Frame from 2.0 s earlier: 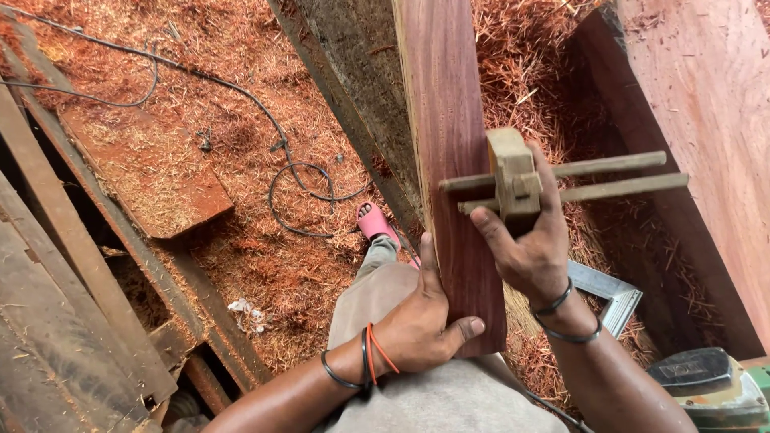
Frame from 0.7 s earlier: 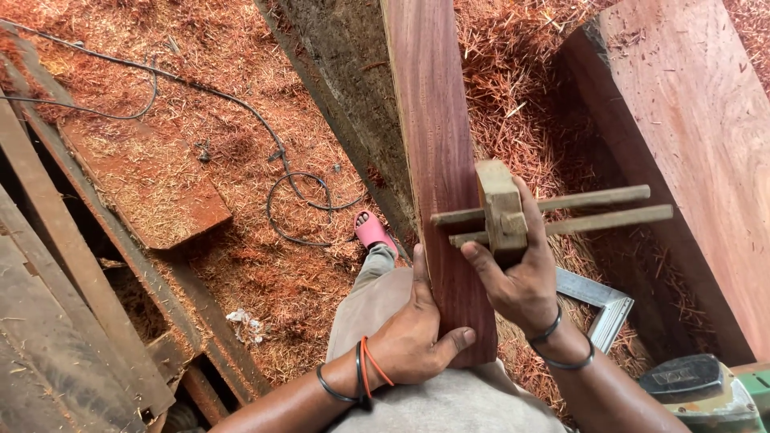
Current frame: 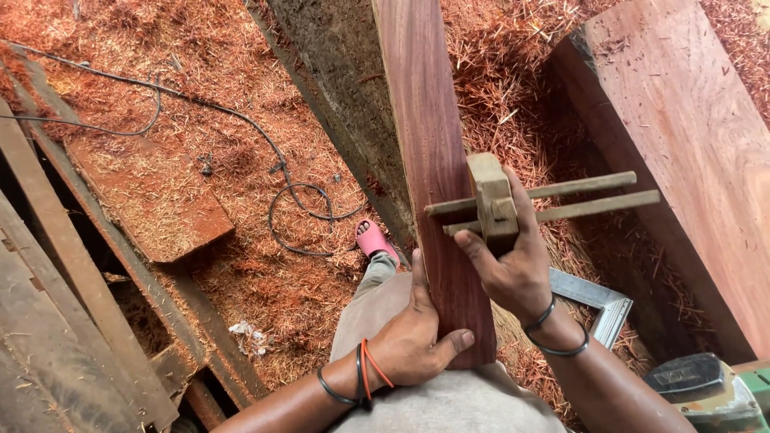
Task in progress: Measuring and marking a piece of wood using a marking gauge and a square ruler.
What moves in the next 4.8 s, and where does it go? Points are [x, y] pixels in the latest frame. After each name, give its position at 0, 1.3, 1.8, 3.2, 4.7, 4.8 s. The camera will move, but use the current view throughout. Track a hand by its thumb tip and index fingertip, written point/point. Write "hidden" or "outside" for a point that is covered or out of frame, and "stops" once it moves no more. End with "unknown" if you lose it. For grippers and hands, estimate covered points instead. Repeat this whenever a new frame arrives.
wooden marking gauge: [494, 202] [551, 204] stops
long reddish wood plank: [430, 162] [422, 159] [422, 159] [406, 148] [397, 152] [397, 152]
metal square ruler: [580, 290] [556, 313] [566, 298] [564, 226] [540, 212] [541, 212]
left hand: [468, 337]/[404, 255] [371, 222]/[373, 206] [401, 257]/[387, 214] [429, 238]/[365, 180] stops
right hand: [459, 238]/[507, 169] [559, 341]/[557, 295] [570, 319]/[562, 272] [583, 232]/[556, 183] [564, 228]/[538, 177] [565, 229]/[539, 177]

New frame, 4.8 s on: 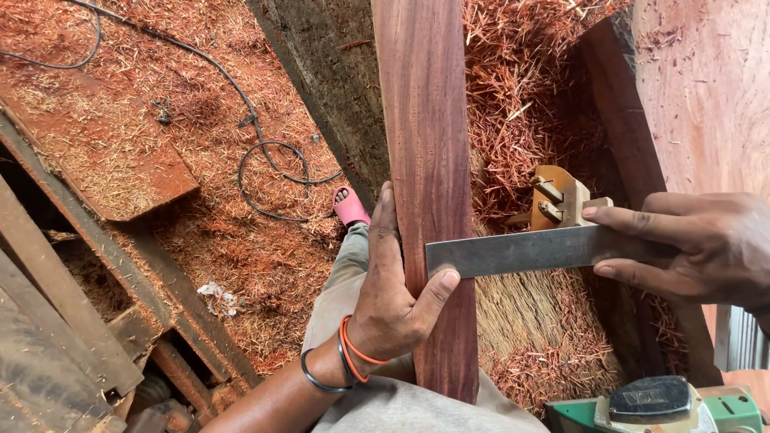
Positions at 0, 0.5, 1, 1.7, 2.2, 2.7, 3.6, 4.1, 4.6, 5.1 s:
right hand: [601, 272]/[584, 208] [603, 273]/[588, 210] [602, 273]/[586, 207] [600, 272]/[587, 206] [598, 275]/[585, 207] [601, 275]/[583, 210] [606, 279]/[581, 228] stops

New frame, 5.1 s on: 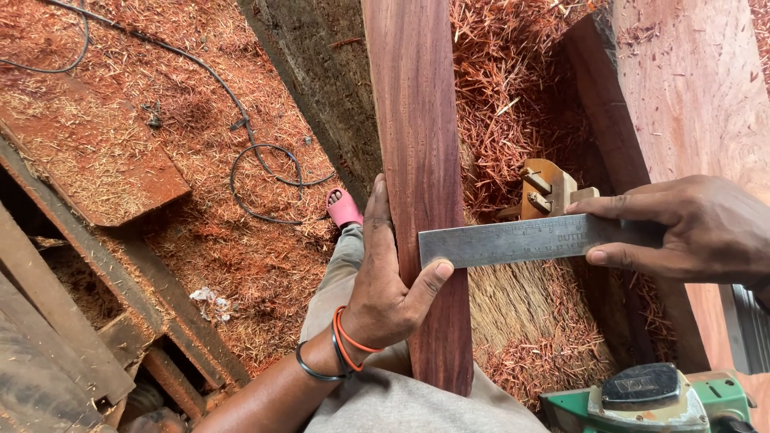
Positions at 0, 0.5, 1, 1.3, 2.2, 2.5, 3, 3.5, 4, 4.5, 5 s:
long reddish wood plank: [420, 150] [424, 175] [433, 175] [434, 174] [434, 176] [430, 178] [433, 213] [503, 169] [505, 184] [499, 174] [471, 172]
metal square ruler: [565, 236] [562, 239] [563, 238] [563, 238] [564, 237] [564, 239] [642, 253] outside outside outside hidden
left hand: [447, 265]/[381, 185] [447, 265]/[384, 187] [445, 267]/[382, 188] [446, 265]/[381, 188] [446, 264]/[382, 187] [446, 264]/[382, 187] [440, 269]/[380, 182] [407, 236]/[393, 182] [410, 227]/[399, 190] [412, 227]/[394, 185] [411, 209]/[398, 157]
right hand: [595, 264]/[573, 218] [587, 267]/[570, 214] [587, 266]/[570, 210] [588, 266]/[569, 210] [588, 265]/[572, 210] [585, 267]/[571, 210] [653, 293]/[668, 254] outside outside outside outside

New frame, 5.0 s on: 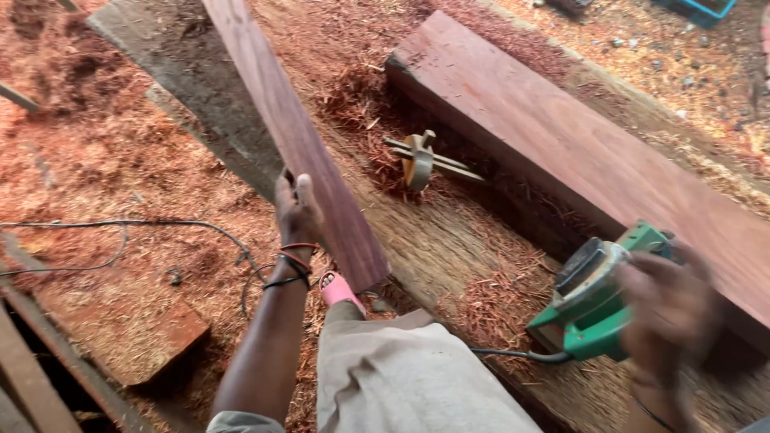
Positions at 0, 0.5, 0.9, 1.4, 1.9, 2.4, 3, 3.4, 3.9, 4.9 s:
wooden marking gauge: [417, 161] [427, 162] [341, 139] [338, 145] [358, 150] [439, 229] [425, 259] [399, 237] [354, 184] [324, 146]
long reddish wood plank: [279, 108] [267, 105] [273, 107] [273, 116] [273, 115] [264, 109] [264, 109] [249, 121] [195, 99] [194, 101]
left hand: [303, 174]/[294, 162] [312, 185]/[300, 174] [332, 195]/[316, 179] [340, 217]/[329, 198] [335, 214]/[323, 196] [336, 221]/[349, 198] [320, 232]/[288, 168] [362, 297]/[303, 198] [354, 298]/[307, 188] [328, 283]/[328, 209]
right hand: [617, 283]/[652, 249] [411, 164]/[435, 149] [358, 173]/[323, 133] [351, 174]/[312, 145] [370, 182]/[339, 137] [432, 265]/[451, 211] [418, 293]/[442, 232] [392, 273]/[407, 218] [344, 213]/[363, 160] [316, 177]/[329, 120]

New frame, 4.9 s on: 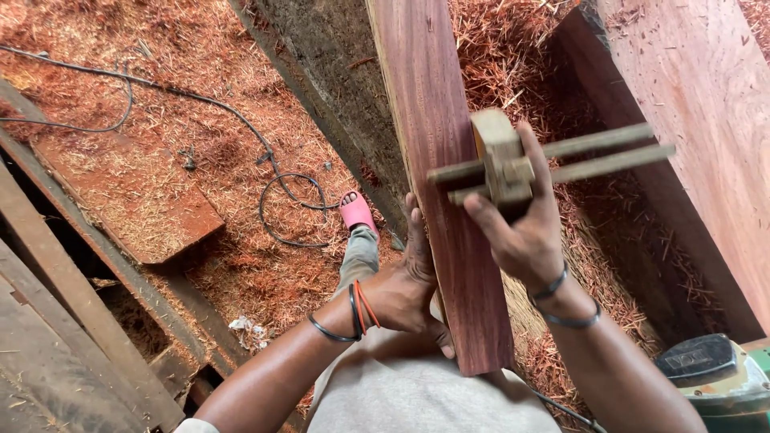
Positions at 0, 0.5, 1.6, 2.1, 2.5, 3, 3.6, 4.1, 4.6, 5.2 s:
wooden marking gauge: [503, 165] [518, 233] [504, 189] [503, 116] [547, 298] [551, 325] [552, 326] [543, 289] [548, 326] [520, 166]
long reddish wood plank: [436, 138] [466, 155] [419, 107] [442, 127] [481, 193] [511, 213] [531, 243] [557, 267] [557, 229] [484, 93]
left hand: [453, 359]/[445, 219] [443, 347]/[477, 236] [455, 353]/[436, 211] [478, 351]/[427, 217] [471, 339]/[427, 216] [470, 343]/[428, 209] [469, 349]/[423, 207] [474, 345]/[431, 214] [473, 350]/[425, 219] [489, 364]/[456, 230]
right hand: [471, 202]/[523, 125] [487, 271]/[533, 202] [473, 234]/[525, 158] [473, 160]/[520, 81] [522, 345]/[563, 276] [525, 369]/[567, 304] [526, 370]/[568, 304] [515, 335]/[559, 270] [522, 368]/[562, 303] [489, 208]/[536, 128]

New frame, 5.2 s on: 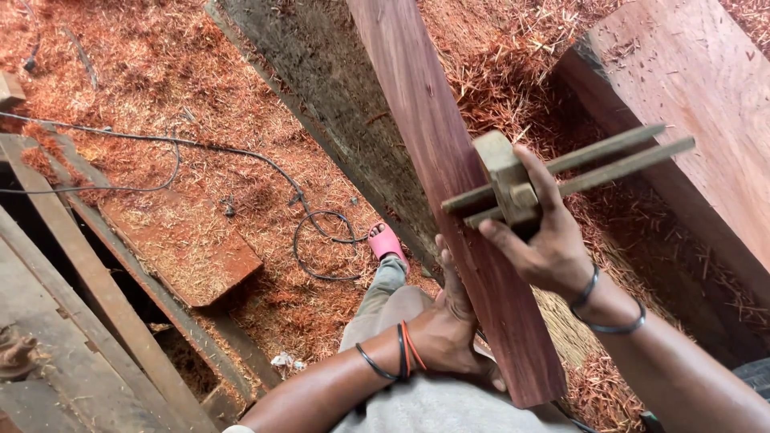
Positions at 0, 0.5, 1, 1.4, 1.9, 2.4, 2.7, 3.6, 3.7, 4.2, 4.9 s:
wooden marking gauge: [509, 186] [522, 210] [509, 146] [479, 76] outside [472, 46] [455, 22] outside outside [484, 42] outside
long reddish wood plank: [438, 144] [425, 116] [428, 106] [434, 110] [420, 79] [421, 59] [417, 41] [399, 18] [411, 27] [424, 33] outside
left hand: [502, 382]/[455, 252] [420, 181]/[356, 49] [435, 199]/[357, 59] [437, 210]/[414, 71] [443, 182]/[364, 57] [364, 46]/outside [366, 29]/outside [375, 45]/outside [374, 57]/outside [364, 28]/outside [362, 29]/outside
right hand: [485, 228]/[520, 151] [504, 255]/[532, 182] [489, 198]/[520, 117] [458, 127]/[486, 33] [416, 43]/outside [459, 100]/[476, 18] [446, 74]/outside outside [413, 13]/outside [472, 93]/[495, 8] outside

